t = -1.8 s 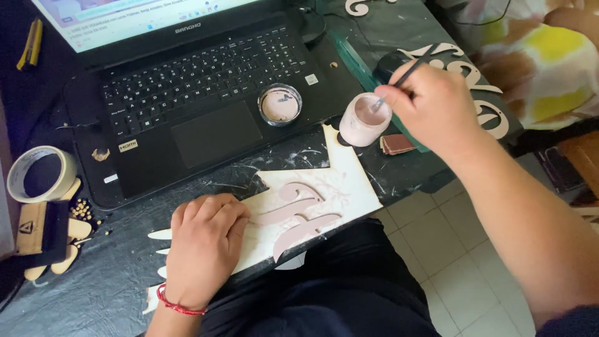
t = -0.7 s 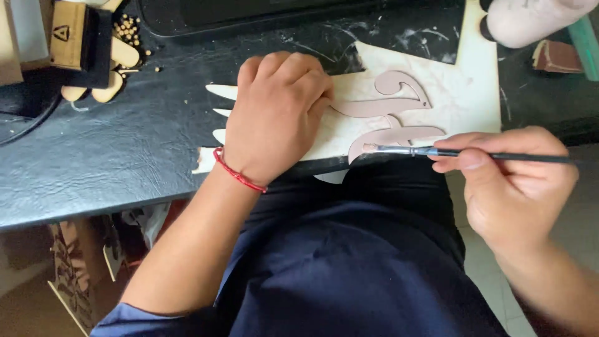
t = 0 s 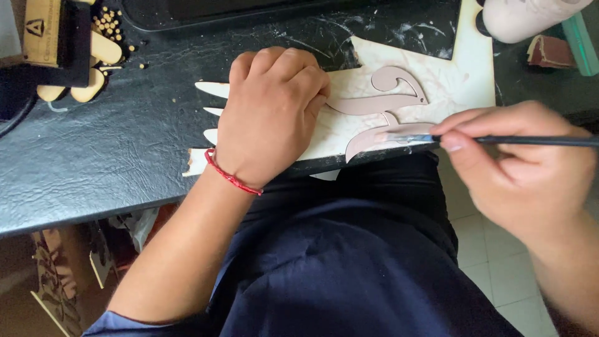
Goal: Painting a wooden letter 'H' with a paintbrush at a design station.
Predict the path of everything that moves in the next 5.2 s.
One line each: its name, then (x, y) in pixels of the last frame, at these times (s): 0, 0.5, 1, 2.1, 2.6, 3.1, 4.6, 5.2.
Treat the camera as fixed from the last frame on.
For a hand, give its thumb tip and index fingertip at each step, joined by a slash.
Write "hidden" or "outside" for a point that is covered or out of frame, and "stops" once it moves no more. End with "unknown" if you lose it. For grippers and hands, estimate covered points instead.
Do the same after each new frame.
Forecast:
thin black paintbrush: (489, 139) (598, 62) outside (534, 107) (507, 154) (496, 185) (482, 201) (477, 203)
left hand: (321, 89)/(319, 89) (321, 92)/(315, 91) (322, 95)/(324, 101) (325, 90)/(323, 90) (327, 86)/(325, 86) stops
right hand: (445, 129)/(458, 133) outside outside (532, 97)/(538, 93) (456, 139)/(467, 143) (446, 162)/(465, 164) (446, 185)/(465, 181) (427, 187)/(444, 179)

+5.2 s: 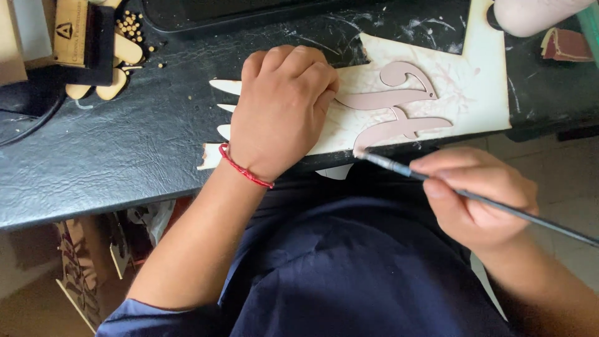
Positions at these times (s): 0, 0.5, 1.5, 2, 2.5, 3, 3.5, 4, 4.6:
thin black paintbrush: (477, 198) (498, 184) (506, 203) (505, 209) (514, 207) (516, 193) (526, 198) (503, 222) (505, 210)
right hand: (428, 182)/(446, 174) (440, 166)/(458, 161) (455, 168)/(470, 171) (452, 172)/(467, 173) (464, 167)/(475, 175) (468, 155)/(478, 163) (488, 165)/(499, 174) (448, 181)/(458, 189) (458, 178)/(472, 182)

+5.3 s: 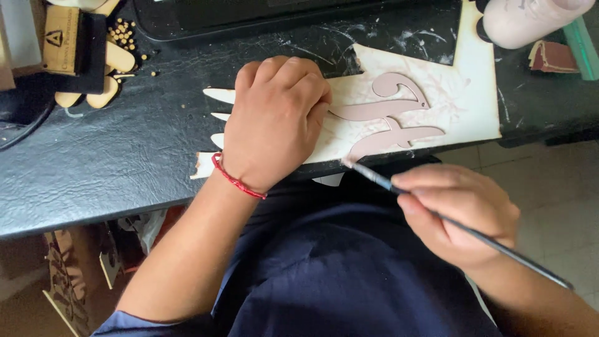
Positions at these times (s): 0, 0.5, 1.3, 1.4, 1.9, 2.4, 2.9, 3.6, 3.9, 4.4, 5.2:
thin black paintbrush: (459, 225) (463, 227) (469, 211) (461, 227) (479, 231) (471, 216) (467, 217) (447, 215) (460, 214) (502, 154) (519, 130)
right hand: (401, 196)/(418, 198) (408, 203)/(422, 199) (413, 188)/(423, 186) (400, 206)/(416, 201) (425, 213)/(442, 206) (429, 194)/(440, 189) (429, 198)/(443, 198) (419, 200)/(435, 199) (425, 195)/(443, 199) (488, 133)/(456, 143) (455, 122)/(470, 124)

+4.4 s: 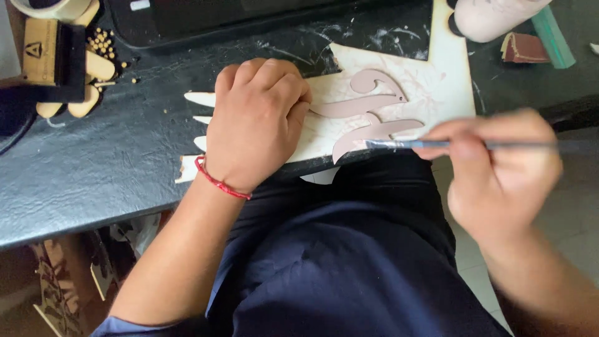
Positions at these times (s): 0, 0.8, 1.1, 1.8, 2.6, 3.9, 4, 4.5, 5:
thin black paintbrush: (473, 144) (489, 120) (459, 139) (476, 111) (499, 85) (482, 99) (521, 93) (516, 97) (566, 77)
right hand: (457, 124)/(431, 136) (430, 116)/(445, 117) (395, 134)/(400, 136) (420, 104)/(425, 112) (438, 83)/(444, 96) (421, 91)/(430, 102) (457, 76)/(463, 98) (463, 78)/(462, 99) (517, 61)/(521, 80)

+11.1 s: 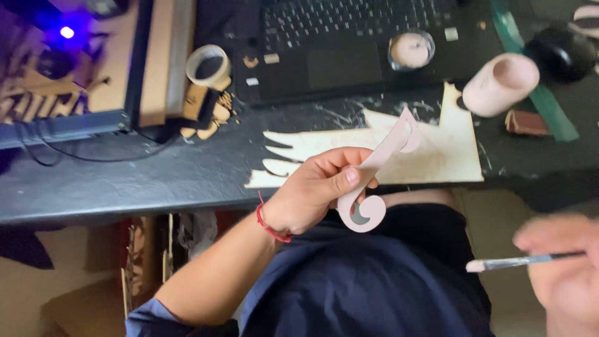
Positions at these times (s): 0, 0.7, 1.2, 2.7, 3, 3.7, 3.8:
thin black paintbrush: (548, 257) (466, 189) (533, 229) hidden hidden hidden hidden
pink wooden script letter I: (379, 164) (379, 217) (471, 213) outside outside outside outside
left hand: (357, 175)/(376, 166) (354, 222)/(397, 219) (439, 253)/(452, 197) outside outside outside outside
right hand: (594, 251)/(546, 252) (430, 246)/(405, 185) (464, 253)/(472, 208) unknown

